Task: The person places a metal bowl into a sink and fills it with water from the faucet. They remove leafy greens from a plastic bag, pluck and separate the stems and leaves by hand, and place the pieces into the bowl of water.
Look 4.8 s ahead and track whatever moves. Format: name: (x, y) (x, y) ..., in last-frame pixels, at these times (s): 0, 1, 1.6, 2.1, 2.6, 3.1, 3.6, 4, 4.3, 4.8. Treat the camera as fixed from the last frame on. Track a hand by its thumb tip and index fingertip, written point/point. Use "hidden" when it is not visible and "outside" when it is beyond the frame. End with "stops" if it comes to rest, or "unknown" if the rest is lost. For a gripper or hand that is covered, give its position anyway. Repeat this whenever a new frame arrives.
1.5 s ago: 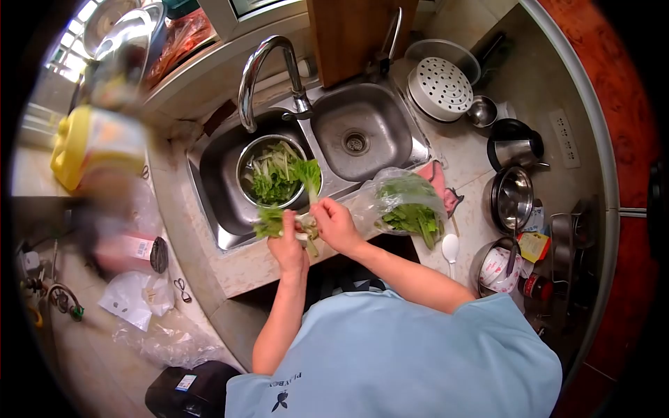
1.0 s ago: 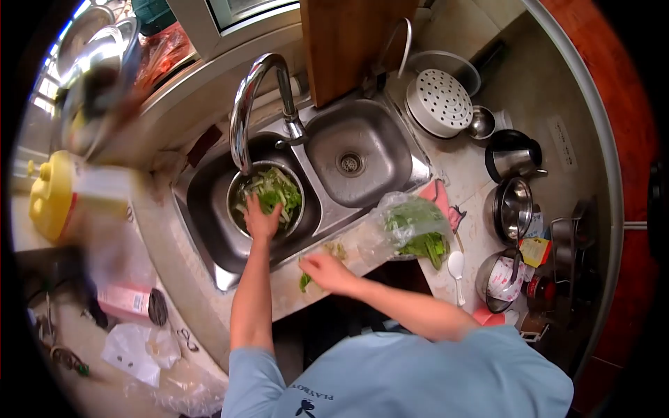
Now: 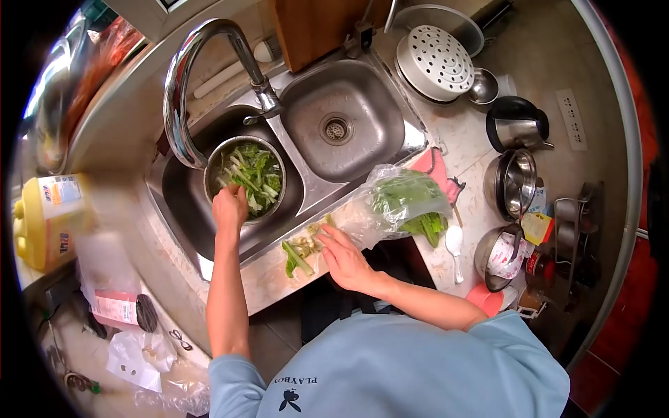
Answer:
clear plastic bag: (395, 204) (395, 204) (412, 194) (415, 180) (435, 193) (424, 169) (425, 196) (442, 202) (455, 193) (418, 193)
bunch of leafy greens: (412, 207) (412, 207) (416, 202) (410, 198) (404, 199) (427, 185) (416, 196) (443, 183) (431, 180) (409, 194)
left hand: (243, 191)/(237, 186) (282, 268)/(274, 256) (387, 219)/(390, 211) (374, 178)/(376, 190) (410, 195)/(410, 203) (425, 195)/(403, 161) (392, 222)/(390, 218) (395, 223)/(388, 218) (441, 231)/(443, 191) (378, 157)/(380, 146)
right hand: (326, 251)/(321, 236) (364, 262)/(363, 258) (429, 224)/(434, 215) (443, 200)/(450, 188) (405, 227)/(441, 198) (437, 211)/(429, 201) (421, 224)/(413, 216) (454, 206)/(443, 200) (427, 211)/(426, 194) (430, 207)/(413, 205)

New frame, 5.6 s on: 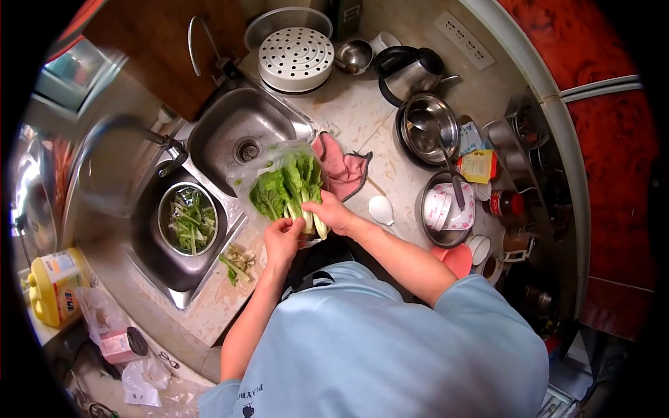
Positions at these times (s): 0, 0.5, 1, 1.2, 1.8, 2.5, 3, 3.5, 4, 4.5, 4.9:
bunch of leafy greens: (290, 189) (292, 194) (286, 195) (279, 200) stops
single green leaf with stalk: (272, 196) (263, 205) (274, 200) (272, 200) (276, 220) (270, 207) (255, 229) (280, 186) (280, 231) (297, 177) hidden
left hand: (301, 217)/(301, 223) (278, 226)/(285, 226) (293, 240)/(286, 241) (288, 243)/(280, 245) (269, 243)/(265, 243) (241, 231)/(253, 215) (240, 228)/(244, 221) (191, 230)/(187, 230) (264, 226)/(278, 217) (263, 220)/(261, 216) (295, 234)/(282, 230)
right hand: (304, 204)/(299, 198) (311, 200)/(315, 196) (307, 213)/(317, 198) (308, 211)/(303, 196) (286, 223)/(285, 221) (279, 209)/(273, 207) (262, 233)/(263, 228) (307, 167)/(294, 163) (304, 254)/(299, 248) (306, 186)/(310, 185) (296, 191)/(301, 187)

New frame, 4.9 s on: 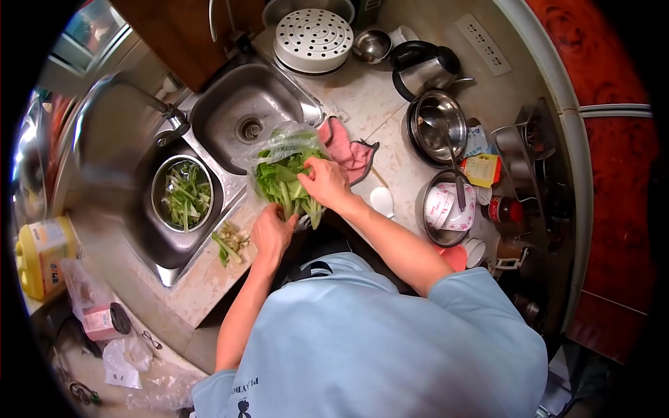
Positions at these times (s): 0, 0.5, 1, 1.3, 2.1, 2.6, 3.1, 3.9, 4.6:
clear plastic bag: (284, 160) (284, 160) (284, 160) (284, 160) (284, 160) (284, 160) (284, 160) (283, 181) (274, 170)
bunch of leafy greens: (289, 182) (294, 174) (299, 171) (297, 173) (297, 174) (292, 180) (293, 186) (293, 186) (282, 166)
left hand: (295, 217)/(281, 212) (281, 211)/(274, 207) (283, 208)/(275, 202) (283, 215)/(275, 210) (259, 212)/(256, 206) (191, 201)/(189, 198) (298, 238)/(297, 230) (291, 238)/(290, 236) (230, 254)/(205, 246)
right hand: (301, 173)/(306, 169) (295, 197)/(290, 192) (285, 194)/(281, 192) (284, 198)/(281, 196) (291, 199)/(285, 195) (309, 182)/(300, 177) (313, 201)/(290, 196) (256, 153)/(258, 139) (297, 186)/(286, 182)

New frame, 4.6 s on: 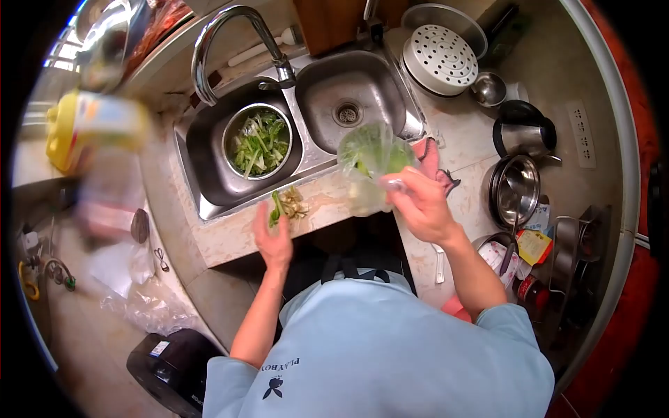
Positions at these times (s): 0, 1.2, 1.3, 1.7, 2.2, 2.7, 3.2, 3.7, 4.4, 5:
clear plastic bag: (373, 165) (415, 349) (418, 352) (408, 346) (405, 361) (408, 381) (404, 372) stops
bunch of leafy greens: (374, 163) (397, 320) (400, 322) (398, 329) (393, 342) (398, 362) (394, 352) stops
pile of stem scraps: (286, 206) hidden hidden (262, 210) (251, 203) hidden hidden hidden hidden hidden
left hand: (287, 219)/(266, 201) (266, 185)/(261, 186) (263, 201)/(258, 200) (280, 220)/(276, 217) (267, 209)/(262, 205) (263, 231)/(254, 227) (260, 227)/(253, 225) (269, 236)/(263, 232) (262, 236)/(259, 230) (262, 243)/(258, 239)
right hand: (395, 191)/(387, 183) (424, 364)/(421, 356) (424, 365)/(421, 358) (418, 365)/(417, 359) (411, 380)/(413, 373) (412, 392)/(414, 388) (412, 385)/(412, 381) (411, 380)/(411, 376) stops

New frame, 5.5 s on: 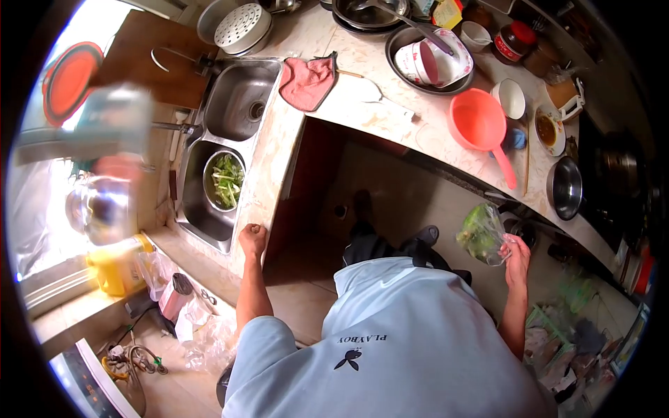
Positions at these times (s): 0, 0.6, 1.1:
clear plastic bag: (483, 233) (506, 255) (531, 303)
bunch of leafy greens: (478, 231) (506, 253) (532, 301)
pile of stem scraps: hidden (323, 184) (557, 270)
left hand: (261, 226)/(258, 227) (318, 178)/(317, 185) (564, 263)/(561, 263)
right hand: (509, 242)/(505, 236) (521, 264)/(517, 261) (529, 312)/(527, 307)

